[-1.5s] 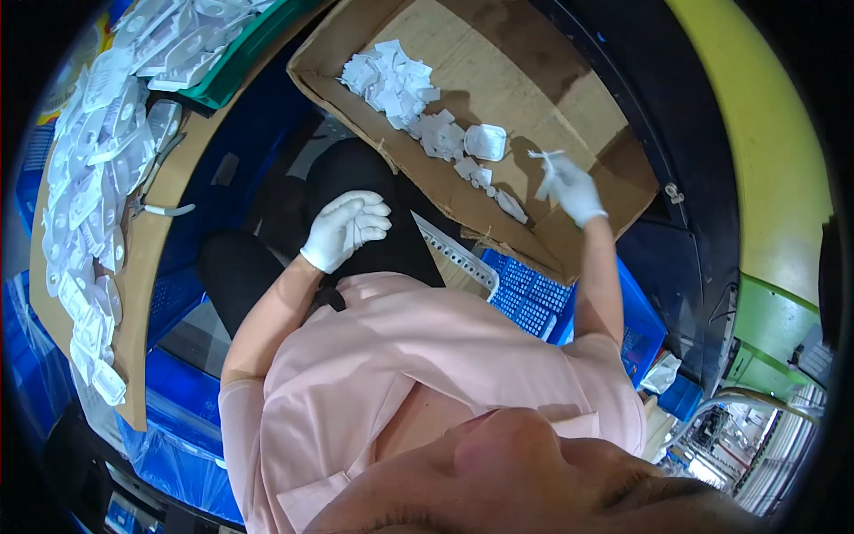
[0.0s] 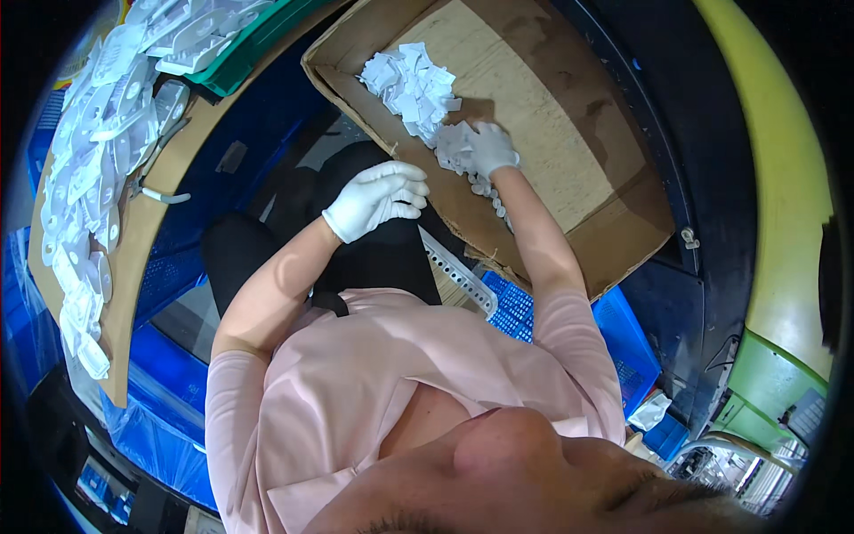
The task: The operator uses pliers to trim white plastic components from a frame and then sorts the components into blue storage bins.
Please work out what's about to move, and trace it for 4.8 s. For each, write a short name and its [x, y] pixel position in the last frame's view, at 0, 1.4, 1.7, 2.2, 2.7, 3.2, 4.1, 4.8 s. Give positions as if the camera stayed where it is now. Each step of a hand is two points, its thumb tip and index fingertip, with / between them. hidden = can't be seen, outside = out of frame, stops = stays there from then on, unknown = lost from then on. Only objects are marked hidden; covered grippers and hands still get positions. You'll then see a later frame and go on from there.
bunch of white plastic offcuts: hidden [481, 132] [478, 134] [428, 178] [404, 169] [411, 179] stops
left hand: [402, 178]/[420, 177] [403, 167]/[420, 155] [401, 169]/[420, 157] [417, 177]/[405, 130] [393, 163]/[409, 148] [403, 169]/[420, 155] [409, 169]/[426, 154] [411, 172]/[428, 153]
right hand: [468, 148]/[468, 138] [482, 124]/[478, 122] [480, 124]/[475, 115] [438, 158]/[429, 134] [412, 133]/[401, 106] [381, 85]/[393, 55] [379, 90]/[385, 62] [399, 93]/[401, 65]

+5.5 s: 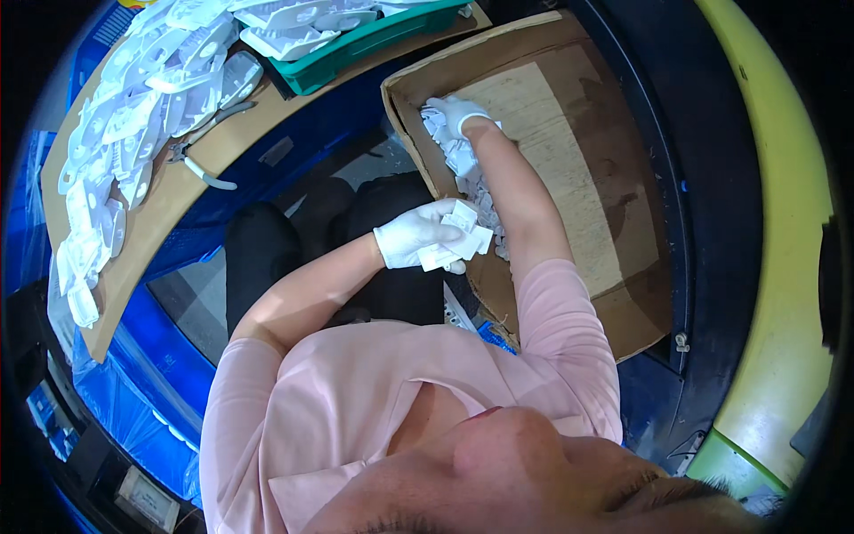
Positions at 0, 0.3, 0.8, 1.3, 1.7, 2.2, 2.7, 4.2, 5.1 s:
bunch of white plastic offcuts: [458, 236] [455, 236] [460, 238] [458, 230] [460, 210] [421, 257] [394, 267] [407, 266] [326, 266]
bunch of white plastic offcuts with a long strip: hidden hidden hidden hidden hidden hidden hidden [475, 146] [499, 214]
left hand: [459, 233]/[479, 216] [457, 231]/[477, 215] [461, 232]/[479, 216] [458, 222]/[475, 208] [436, 176]/[460, 162] [413, 233]/[440, 220] [388, 267]/[408, 233] [394, 270]/[417, 238] [299, 276]/[326, 221]
right hand: [443, 130]/[431, 104] [452, 121]/[437, 111] [445, 114]/[438, 113] [525, 157]/[530, 131] [481, 225]/[495, 193] [402, 281]/[422, 236] [423, 249]/[421, 219] [473, 134]/[482, 134] [494, 184]/[458, 209]

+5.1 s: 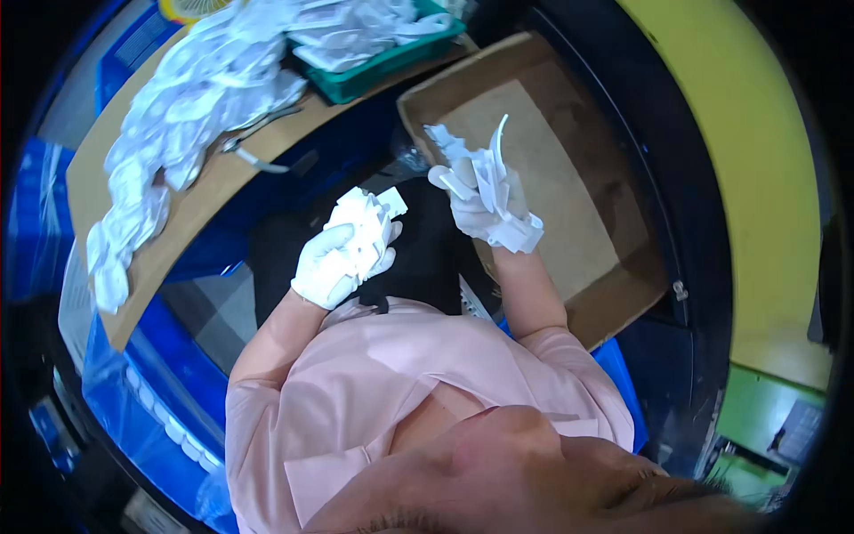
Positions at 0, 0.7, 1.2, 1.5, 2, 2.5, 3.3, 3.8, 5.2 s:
bunch of white plastic offcuts: [366, 227] [116, 370] [51, 313] hidden hidden hidden hidden hidden hidden
bunch of white plastic offcuts with a long strip: [499, 190] [303, 201] [262, 205] [248, 203] [98, 235] [69, 329] hidden hidden hidden
left hand: [345, 233]/[364, 194] [101, 371]/[94, 351] [43, 359]/[46, 336] [53, 364]/[53, 350] [159, 366]/[157, 371] [161, 366]/[160, 370] [160, 367]/[158, 370] [168, 340]/[144, 341] [247, 269]/[244, 262]
right hand: [492, 154]/[469, 172] [250, 198]/[263, 219] [206, 203]/[213, 226] [194, 200]/[204, 221] [72, 251]/[78, 265] [31, 283]/[44, 280] [205, 99]/[188, 123] [528, 196]/[522, 200] [471, 168]/[480, 157]

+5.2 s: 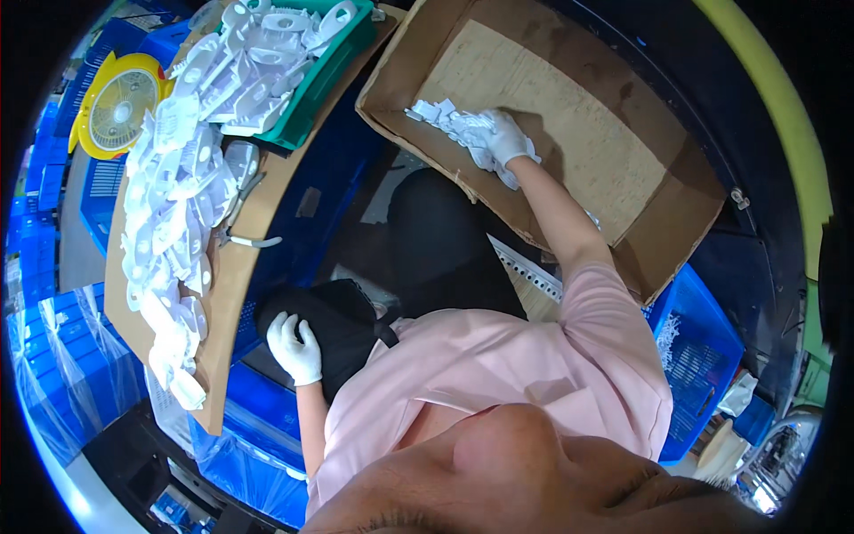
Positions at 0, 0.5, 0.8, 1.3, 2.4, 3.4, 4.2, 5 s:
bunch of white plastic offcuts: [478, 131] [478, 144] [472, 139] [503, 168] [469, 155] [457, 167] [448, 163] [442, 174]
right hand: [476, 130]/[480, 115] [474, 146]/[476, 133] [473, 148]/[478, 137] [498, 153]/[484, 156] [517, 127]/[472, 121] [407, 112]/[412, 109] [476, 103]/[475, 98] [494, 163]/[484, 154]

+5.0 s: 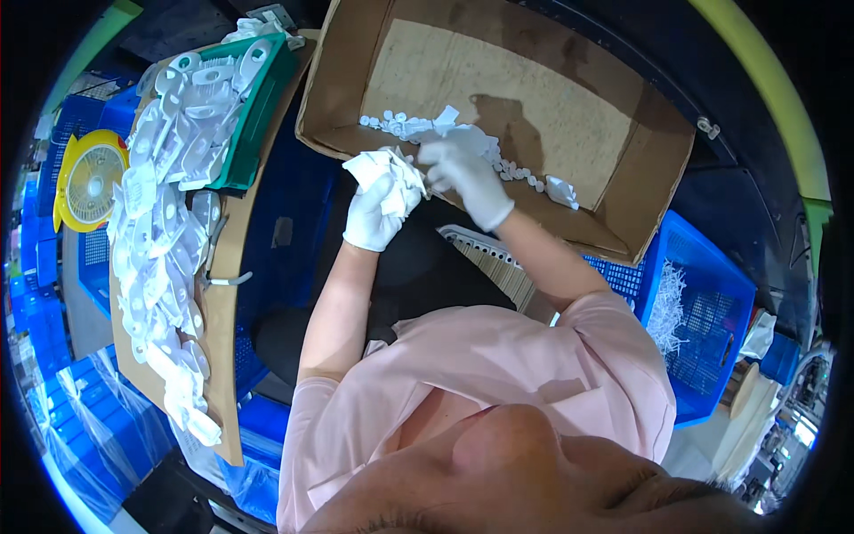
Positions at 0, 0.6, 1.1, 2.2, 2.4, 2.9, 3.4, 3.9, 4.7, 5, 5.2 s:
bunch of white plastic offcuts: [388, 178] [394, 175] [386, 181] [411, 177] [409, 178] [427, 178] [409, 194] [382, 194] [394, 191] stops
white square plastic lid: [472, 140] [476, 152] [561, 188] [593, 199] stops
left hand: [385, 177]/[392, 152] [392, 173]/[396, 151] [383, 186]/[389, 153] [410, 176]/[421, 165] [407, 174]/[419, 162] [428, 184]/[442, 160] [408, 208]/[423, 179] [367, 206]/[382, 176] [376, 202]/[395, 170] [376, 205]/[397, 171] [379, 199]/[390, 169]
right hand: [441, 155]/[431, 148] [473, 152]/[479, 139] [545, 174]/[563, 155] [475, 154]/[479, 135] [497, 139]/[505, 131] [466, 160]/[465, 135] [439, 175]/[419, 154] [451, 126]/[435, 104] [445, 151]/[433, 140] [445, 135]/[442, 123] [455, 119]/[462, 110]

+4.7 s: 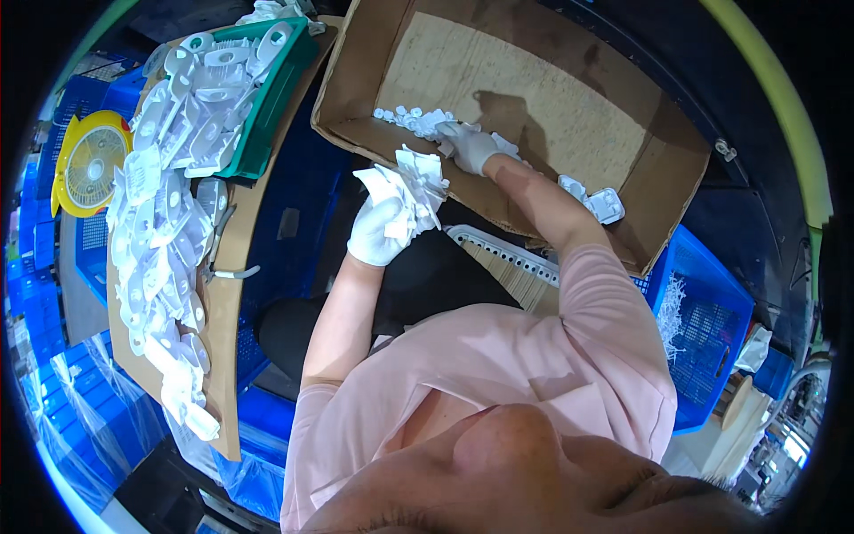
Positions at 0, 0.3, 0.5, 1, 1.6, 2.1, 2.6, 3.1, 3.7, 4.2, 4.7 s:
bunch of white plastic offcuts: [407, 191] [405, 191] [403, 189] [413, 170] [424, 171] [399, 173] [395, 181] [402, 182] [417, 167] [383, 169] [389, 172]
left hand: [388, 203]/[407, 169] [389, 205]/[410, 170] [393, 199]/[404, 169] [416, 171]/[420, 145] [441, 193]/[437, 149] [399, 185]/[395, 152] [381, 200]/[388, 156] [394, 192]/[404, 153] [433, 168]/[424, 144] [400, 185]/[400, 152] [369, 191]/[382, 150]
right hand: [455, 149]/[442, 138] [455, 133]/[452, 121] [465, 118]/[472, 108] [498, 128]/[487, 120] [442, 166]/[442, 140] [466, 99]/[444, 97] [494, 136]/[503, 131] [458, 134]/[468, 128] [442, 167]/[433, 142] [402, 197]/[398, 162] [443, 146]/[428, 113]

